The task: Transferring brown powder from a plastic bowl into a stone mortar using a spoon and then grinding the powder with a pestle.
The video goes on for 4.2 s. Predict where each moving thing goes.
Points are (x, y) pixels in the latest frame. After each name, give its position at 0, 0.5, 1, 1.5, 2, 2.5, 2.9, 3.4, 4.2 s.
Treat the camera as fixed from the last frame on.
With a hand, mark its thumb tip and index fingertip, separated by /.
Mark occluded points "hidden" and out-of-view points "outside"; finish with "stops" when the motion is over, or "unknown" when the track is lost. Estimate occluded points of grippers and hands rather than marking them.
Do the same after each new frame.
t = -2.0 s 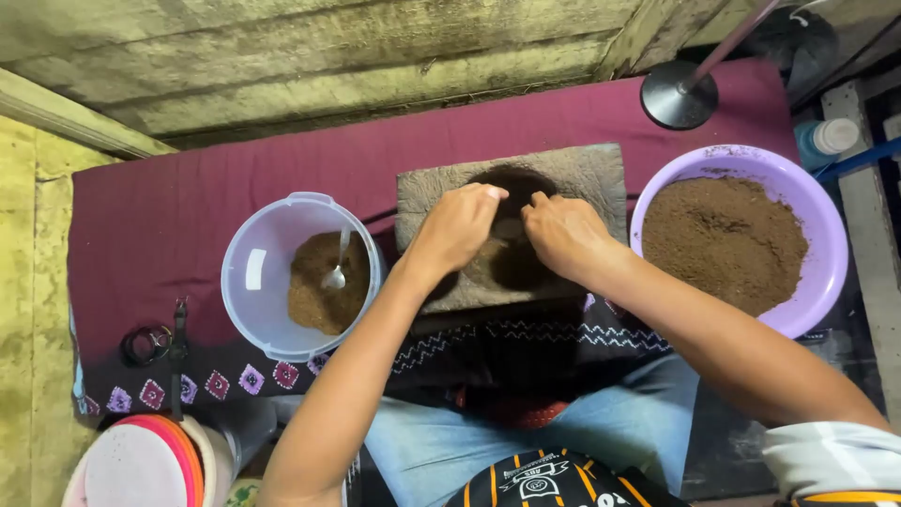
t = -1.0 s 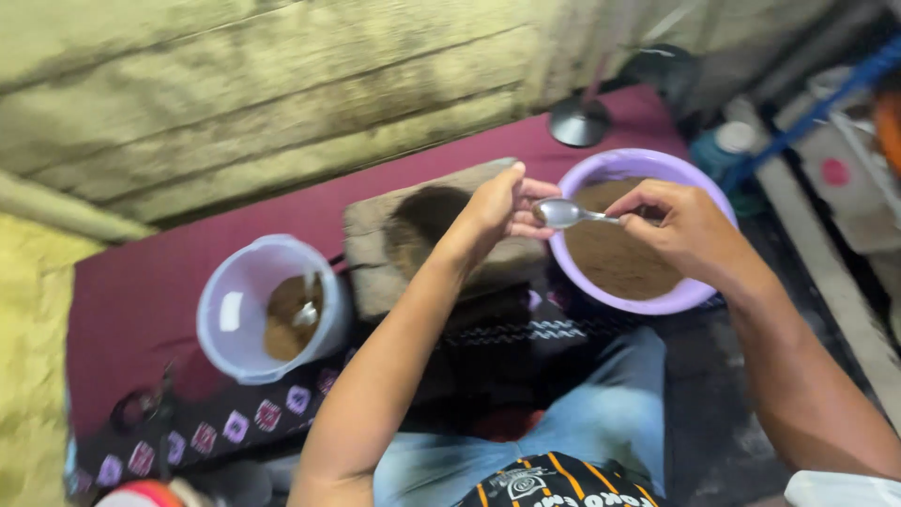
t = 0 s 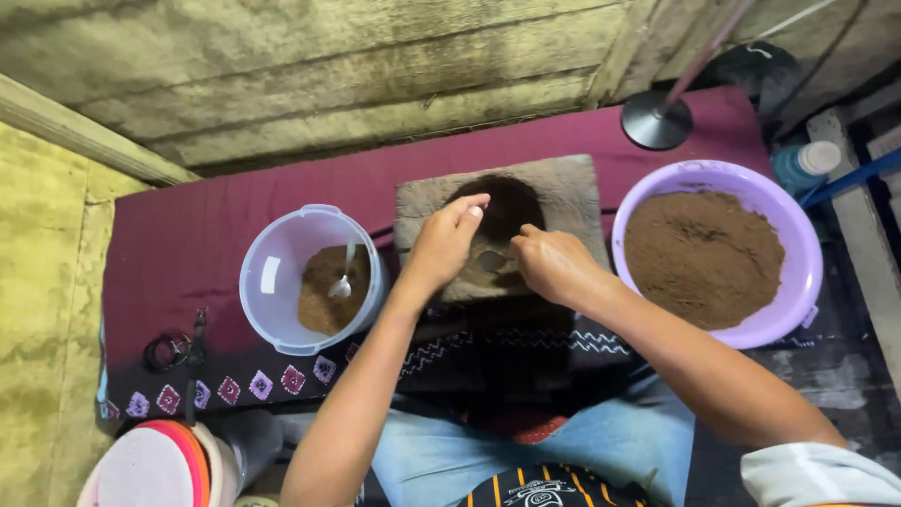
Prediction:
metal spoon: (501, 261) (501, 247) (536, 251) (759, 287) (749, 298) (699, 289) (716, 281) (735, 311) (696, 250)
left hand: (476, 209)/(491, 197) (473, 202)/(486, 201) (494, 203)/(508, 231) (696, 262)/(693, 240) (671, 264)/(667, 236) (621, 252)/(603, 230) (623, 254)/(612, 232) (623, 253)/(614, 232) (629, 255)/(621, 231)
right hand: (532, 256)/(527, 260) (531, 244)/(524, 241) (565, 246)/(563, 250) (772, 301)/(771, 284) (783, 318)/(776, 301) (709, 302)/(705, 289) (722, 305)/(718, 293) (745, 332)/(739, 318) (704, 271)/(693, 265)

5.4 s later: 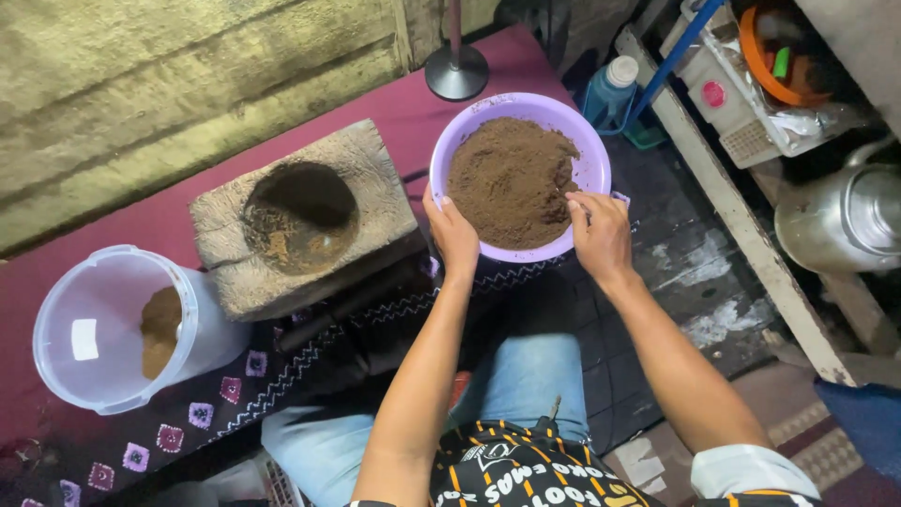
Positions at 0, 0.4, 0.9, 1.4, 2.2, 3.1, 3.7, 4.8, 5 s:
metal spoon: (574, 197) (577, 174) (510, 169) (573, 190) (533, 207) (503, 131) (521, 189) (546, 194) (542, 232)
left hand: (444, 201)/(433, 184) (444, 200)/(432, 182) (445, 200)/(433, 182) (445, 200)/(434, 182) (446, 199)/(437, 186) (445, 202)/(435, 186) (448, 199)/(438, 184) (467, 214)/(445, 201) (477, 227)/(445, 207)
right hand: (572, 203)/(567, 198) (580, 176)/(577, 172) (526, 187)/(516, 181) (574, 195)/(569, 189) (555, 226)/(546, 216) (515, 129)/(509, 130) (544, 198)/(535, 192) (552, 206)/(547, 195) (553, 245)/(546, 236)

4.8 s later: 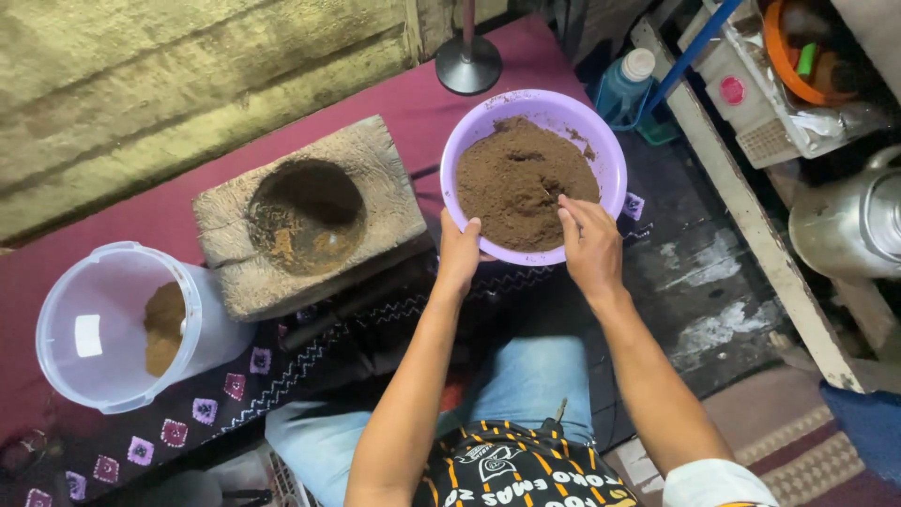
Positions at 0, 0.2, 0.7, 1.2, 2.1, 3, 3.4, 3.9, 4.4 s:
metal spoon: (558, 199) (553, 238) (555, 227) (520, 133) (489, 182) (574, 168) (537, 209) (597, 187) (565, 207)
left hand: (475, 217)/(452, 202) (486, 231)/(453, 208) (485, 235)/(450, 215) (488, 236)/(451, 214) (489, 235)/(450, 208) (489, 235)/(451, 212) (489, 235)/(451, 212) (486, 234)/(451, 211) (503, 254)/(469, 232)
right hand: (563, 211)/(559, 199) (564, 252)/(557, 242) (571, 236)/(564, 231) (532, 131)/(522, 129) (502, 202)/(495, 200) (582, 173)/(580, 167) (543, 223)/(538, 218) (602, 191)/(599, 189) (577, 219)/(574, 212)

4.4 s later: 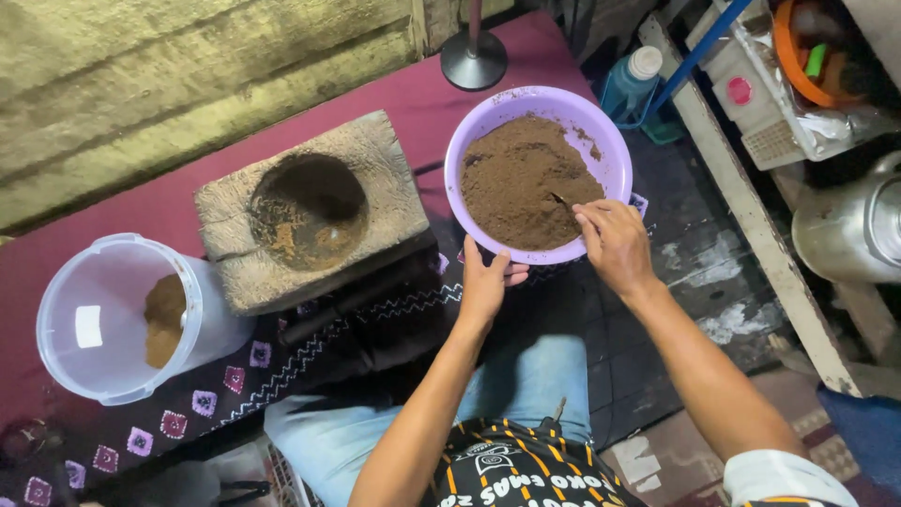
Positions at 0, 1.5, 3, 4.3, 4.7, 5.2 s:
metal spoon: (567, 204) (542, 209) (582, 182) (536, 200) (540, 240) (519, 194)
right hand: (580, 217)/(576, 210) (560, 217)/(551, 213) (592, 193)/(585, 188) (547, 206)/(544, 201) (555, 249)/(547, 243) (533, 216)/(527, 209)

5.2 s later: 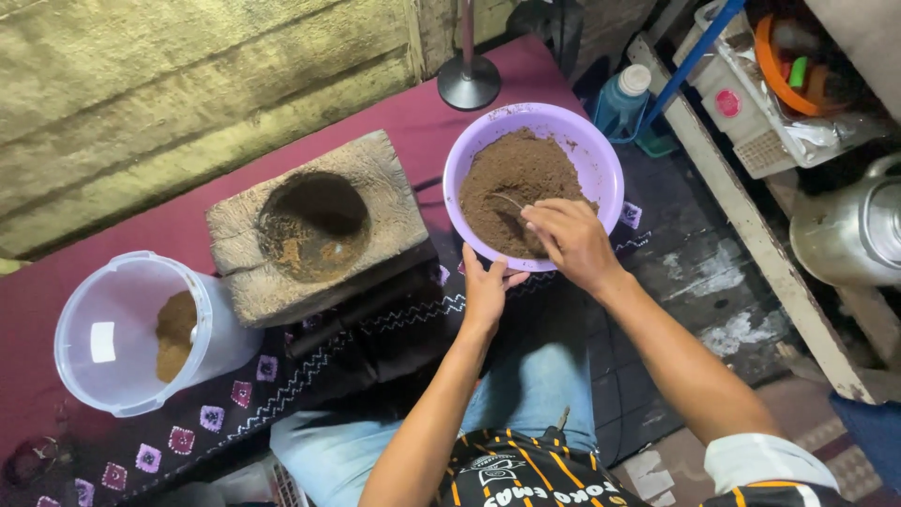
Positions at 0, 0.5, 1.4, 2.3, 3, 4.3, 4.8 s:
metal spoon: (515, 204) (512, 247) (546, 234) (551, 200) (508, 180) (554, 192) (568, 197)
right hand: (530, 225)/(524, 218) (526, 264)/(520, 258) (556, 245)/(550, 237) (563, 213)/(558, 207) (524, 187)/(515, 190) (577, 204)/(569, 200) (593, 207)/(585, 203)

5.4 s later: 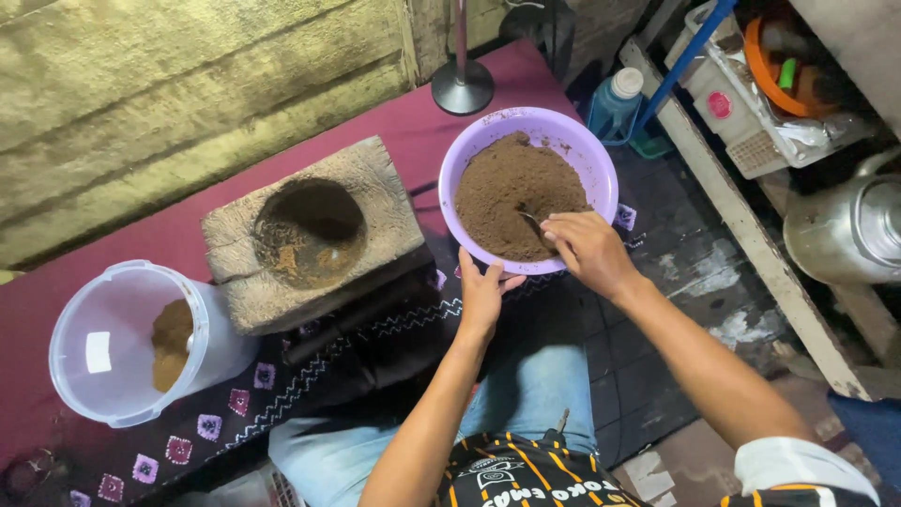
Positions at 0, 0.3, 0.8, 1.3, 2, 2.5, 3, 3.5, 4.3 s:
metal spoon: (536, 221) (554, 188) (547, 183) (558, 180) (587, 203) (538, 218) (570, 216) (520, 216) (511, 176)
right hand: (547, 234)/(543, 229) (559, 196)/(556, 195) (567, 196)/(561, 194) (561, 182)/(556, 179) (594, 199)/(594, 201) (546, 225)/(544, 219) (581, 211)/(574, 212) (537, 231)/(531, 224) (519, 180)/(517, 175)

